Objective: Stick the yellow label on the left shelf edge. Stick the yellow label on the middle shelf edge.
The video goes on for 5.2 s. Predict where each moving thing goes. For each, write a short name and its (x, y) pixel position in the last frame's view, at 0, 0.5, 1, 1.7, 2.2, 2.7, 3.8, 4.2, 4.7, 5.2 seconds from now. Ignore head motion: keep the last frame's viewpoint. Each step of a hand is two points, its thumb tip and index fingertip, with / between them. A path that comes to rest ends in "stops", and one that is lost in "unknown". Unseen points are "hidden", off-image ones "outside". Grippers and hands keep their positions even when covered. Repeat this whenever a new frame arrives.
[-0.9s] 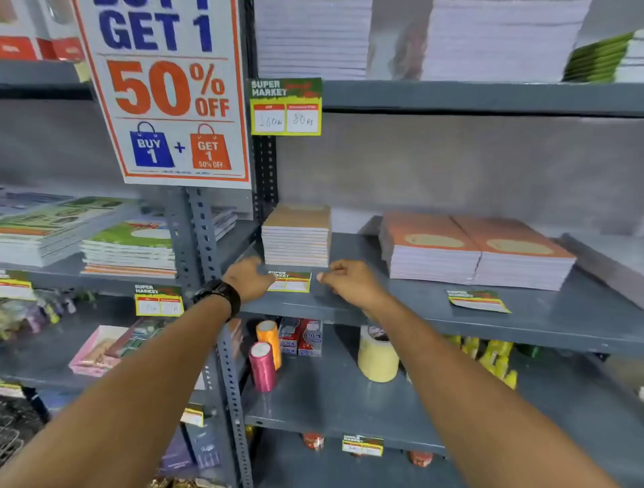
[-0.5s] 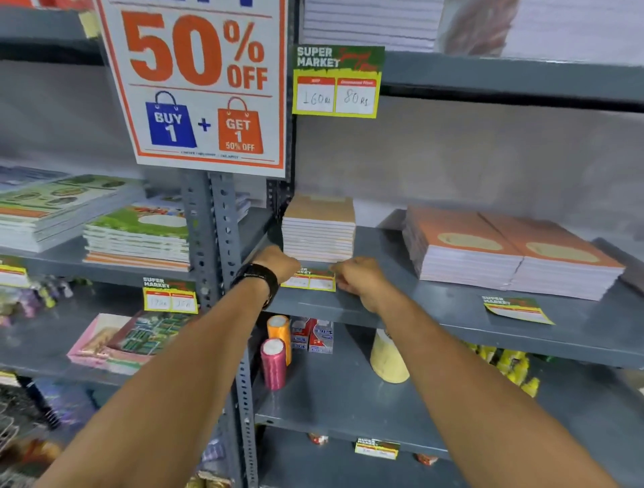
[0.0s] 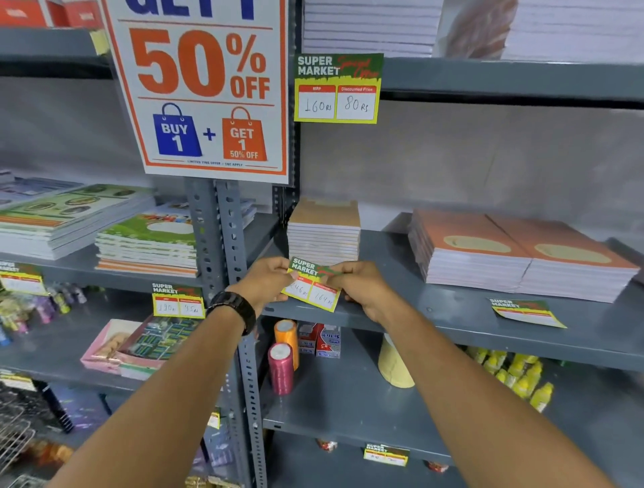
yellow and green price label: (312, 285) (308, 320) (305, 325) (310, 324) (309, 320) (304, 323) stops
yellow and green price label: (527, 313) (527, 313) (527, 313) (527, 313) (527, 313) (527, 313) (540, 319) (564, 364) (557, 365) (552, 357)
left hand: (297, 273)/(299, 274) (295, 309)/(273, 320) (293, 316)/(274, 331) (298, 322)/(285, 326) (331, 370)/(314, 320) (386, 362)/(377, 316) (531, 315)/(519, 309) (548, 353)/(548, 362) (541, 355)/(524, 352) (540, 346)/(520, 344)
right hand: (324, 283)/(326, 275) (319, 313)/(319, 308) (319, 318)/(324, 316) (318, 321)/(329, 317) (343, 319)/(339, 320) (400, 309)/(397, 310) (547, 312)/(538, 307) (573, 363)/(569, 357) (567, 364)/(589, 367) (565, 353)/(587, 357)

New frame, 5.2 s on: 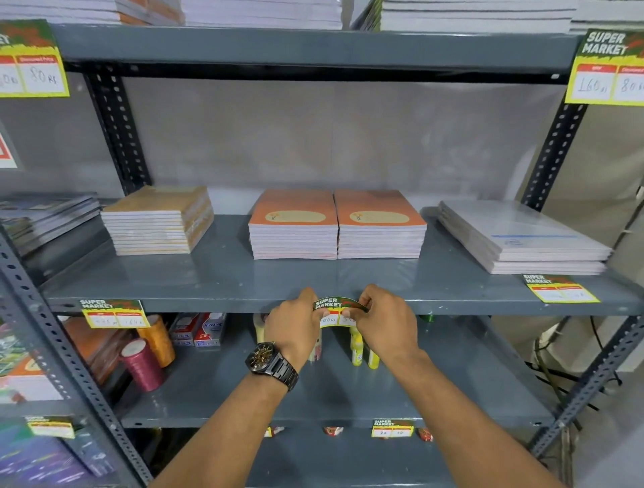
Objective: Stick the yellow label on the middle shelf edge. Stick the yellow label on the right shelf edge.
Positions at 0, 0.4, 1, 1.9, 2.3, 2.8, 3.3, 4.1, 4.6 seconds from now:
yellow and green price label: (560, 289) (560, 289) (560, 289) (560, 289) (560, 289) (563, 287) (576, 324) (573, 316) (573, 312)
left hand: (326, 304)/(311, 304) (344, 336)/(337, 307) (359, 361)/(339, 313) (468, 373)/(474, 361) (534, 289)/(525, 286) (548, 271)/(539, 261) (554, 312)/(557, 312) (556, 301)/(553, 306) (598, 352)/(603, 330)
right hand: (347, 307)/(363, 308) (352, 310)/(371, 303) (366, 306)/(374, 302) (497, 311)/(496, 307) (601, 296)/(593, 293) (557, 279)/(566, 269) (577, 317)/(568, 311) (581, 308)/(586, 306) (591, 307)/(599, 284)

